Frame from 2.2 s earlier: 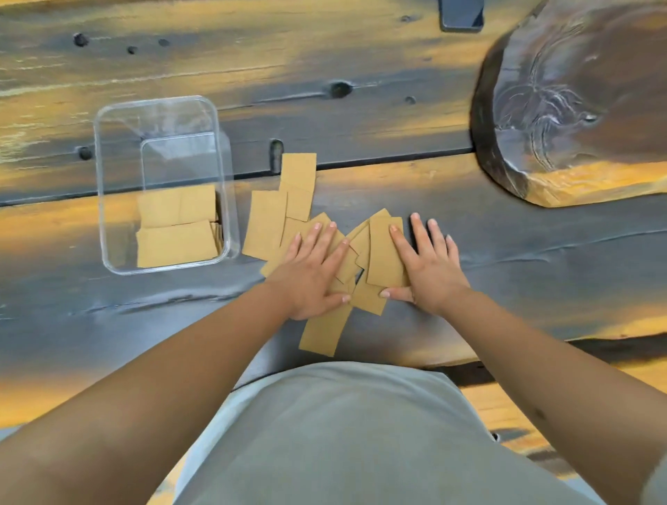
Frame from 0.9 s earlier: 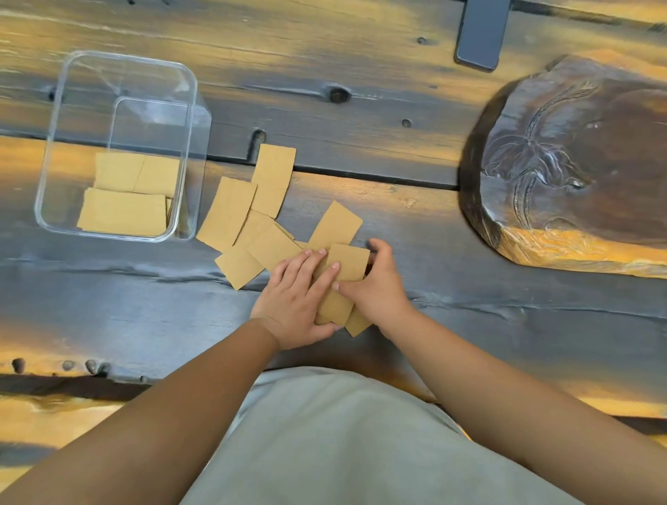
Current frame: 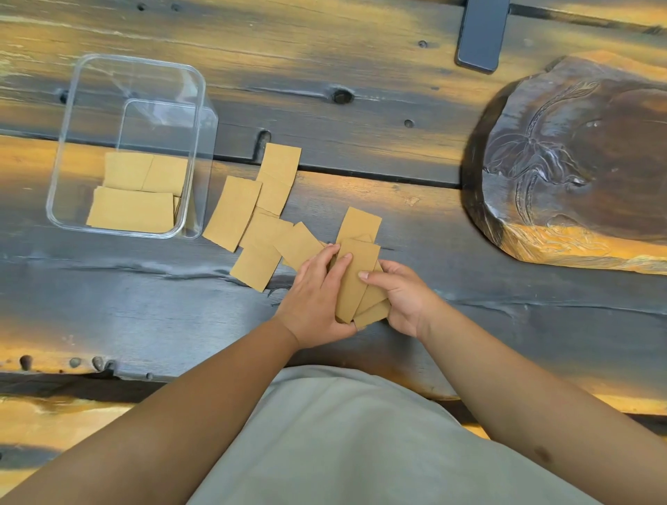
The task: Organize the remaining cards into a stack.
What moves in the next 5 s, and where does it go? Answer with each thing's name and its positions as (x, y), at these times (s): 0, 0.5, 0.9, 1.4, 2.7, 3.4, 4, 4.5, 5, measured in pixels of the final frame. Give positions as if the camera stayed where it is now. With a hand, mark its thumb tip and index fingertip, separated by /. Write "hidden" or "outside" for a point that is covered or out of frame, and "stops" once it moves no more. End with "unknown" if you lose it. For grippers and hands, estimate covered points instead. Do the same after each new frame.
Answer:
stack of brown cards: (356, 278) (355, 266) (373, 263) (397, 198) (376, 211) (352, 213) (368, 222) (387, 236) (379, 226)
left hand: (362, 324)/(346, 255) (367, 324)/(354, 248) (348, 304)/(328, 241) (407, 191)/(418, 102) (380, 185)/(380, 206) (323, 189)/(334, 185) (376, 229)/(374, 199) (360, 230)/(366, 213) (359, 234)/(370, 208)
right hand: (355, 277)/(348, 266) (328, 278)/(325, 256) (362, 267)/(358, 248) (407, 223)/(404, 210) (377, 231)/(383, 186) (372, 234)/(376, 221) (378, 230)/(380, 212) (407, 259)/(444, 217) (372, 247)/(408, 207)

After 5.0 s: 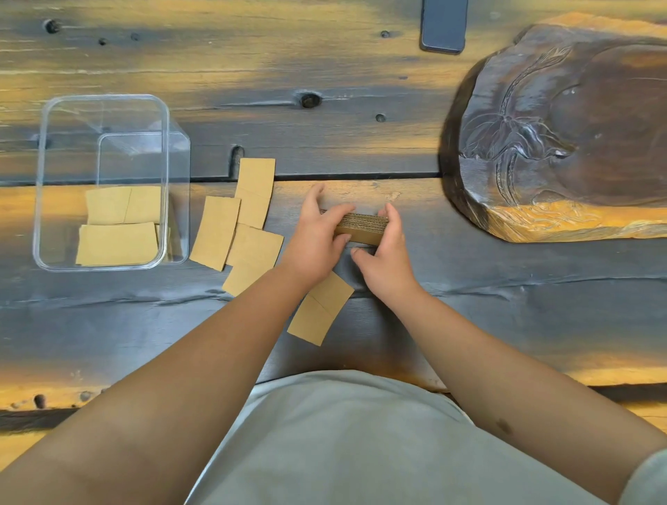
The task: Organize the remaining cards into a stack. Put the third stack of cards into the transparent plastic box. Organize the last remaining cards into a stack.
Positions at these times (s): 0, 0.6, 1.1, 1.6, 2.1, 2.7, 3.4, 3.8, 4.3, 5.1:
stack of brown cards: (361, 227) (351, 227) (354, 227) (345, 224) (194, 175) (89, 136) (116, 158) (114, 164) stops
left hand: (341, 237)/(350, 210) (330, 214)/(334, 198) (327, 209)/(337, 210) (320, 205)/(328, 213) (182, 190)/(176, 165) (36, 148)/outside (76, 238)/(59, 192) (76, 236)/(54, 188) (73, 235)/(54, 187) (255, 305)/(249, 246)
right hand: (355, 249)/(387, 203) (358, 235)/(370, 220) (365, 239)/(369, 216) (358, 233)/(360, 217) (214, 192)/(211, 161) (108, 129)/(117, 113) (120, 154)/(138, 142) (121, 154)/(119, 149) (116, 161)/(109, 142) (296, 347)/(338, 272)

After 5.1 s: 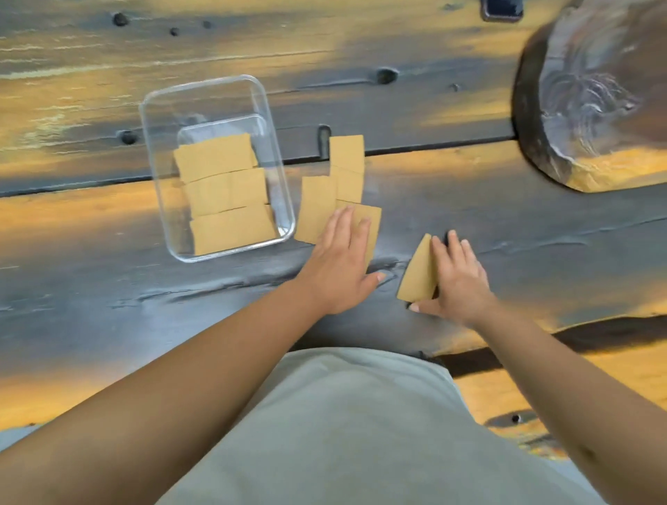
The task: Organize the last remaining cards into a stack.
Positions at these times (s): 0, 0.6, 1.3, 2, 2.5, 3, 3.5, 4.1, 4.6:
stack of brown cards: (338, 208) (361, 219) (367, 215) (363, 225) (359, 220) (368, 222) (371, 223) (363, 223) (367, 226)
left hand: (381, 271)/(363, 217) (395, 248)/(362, 205) (386, 235)/(364, 203) (359, 214)/(330, 179) (346, 188)/(347, 175) (382, 230)/(332, 195) (386, 258)/(351, 208) (368, 239)/(331, 218) (375, 245)/(332, 217)
right hand: (407, 311)/(436, 237) (383, 267)/(396, 201) (391, 264)/(418, 194) (369, 273)/(381, 212) (387, 282)/(372, 235) (368, 162)/(363, 131) (372, 126)/(385, 107) (365, 226)/(354, 184) (376, 235)/(362, 175)

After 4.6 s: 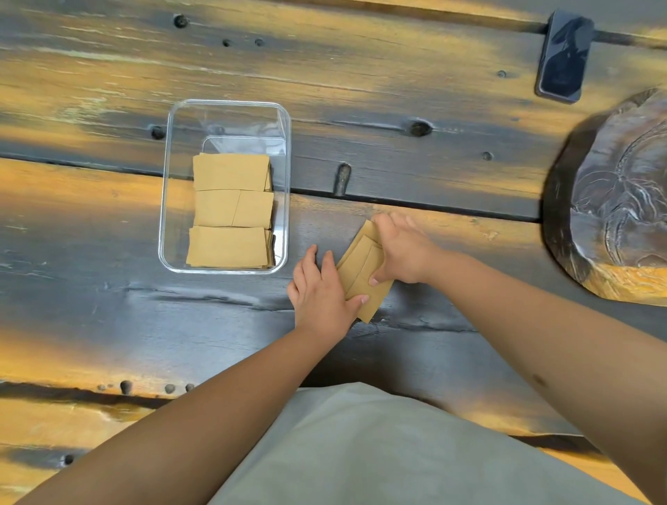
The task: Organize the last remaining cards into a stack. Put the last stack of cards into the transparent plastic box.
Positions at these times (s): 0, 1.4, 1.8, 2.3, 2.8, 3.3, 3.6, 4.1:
stack of brown cards: (364, 271) (398, 254) (396, 253) (396, 253) (368, 225) (221, 215) (215, 229) (223, 248)
left hand: (365, 295)/(329, 255) (390, 257)/(375, 215) (374, 237)/(373, 215) (373, 233)/(385, 226) (346, 232)/(352, 203) (204, 213)/(210, 203) (190, 212)/(192, 179) (197, 235)/(206, 234)
right hand: (367, 285)/(370, 221) (421, 241)/(423, 234) (420, 243)/(433, 222) (402, 261)/(405, 246) (379, 233)/(383, 218) (234, 211)/(227, 187) (235, 222)/(232, 204) (238, 241)/(242, 234)

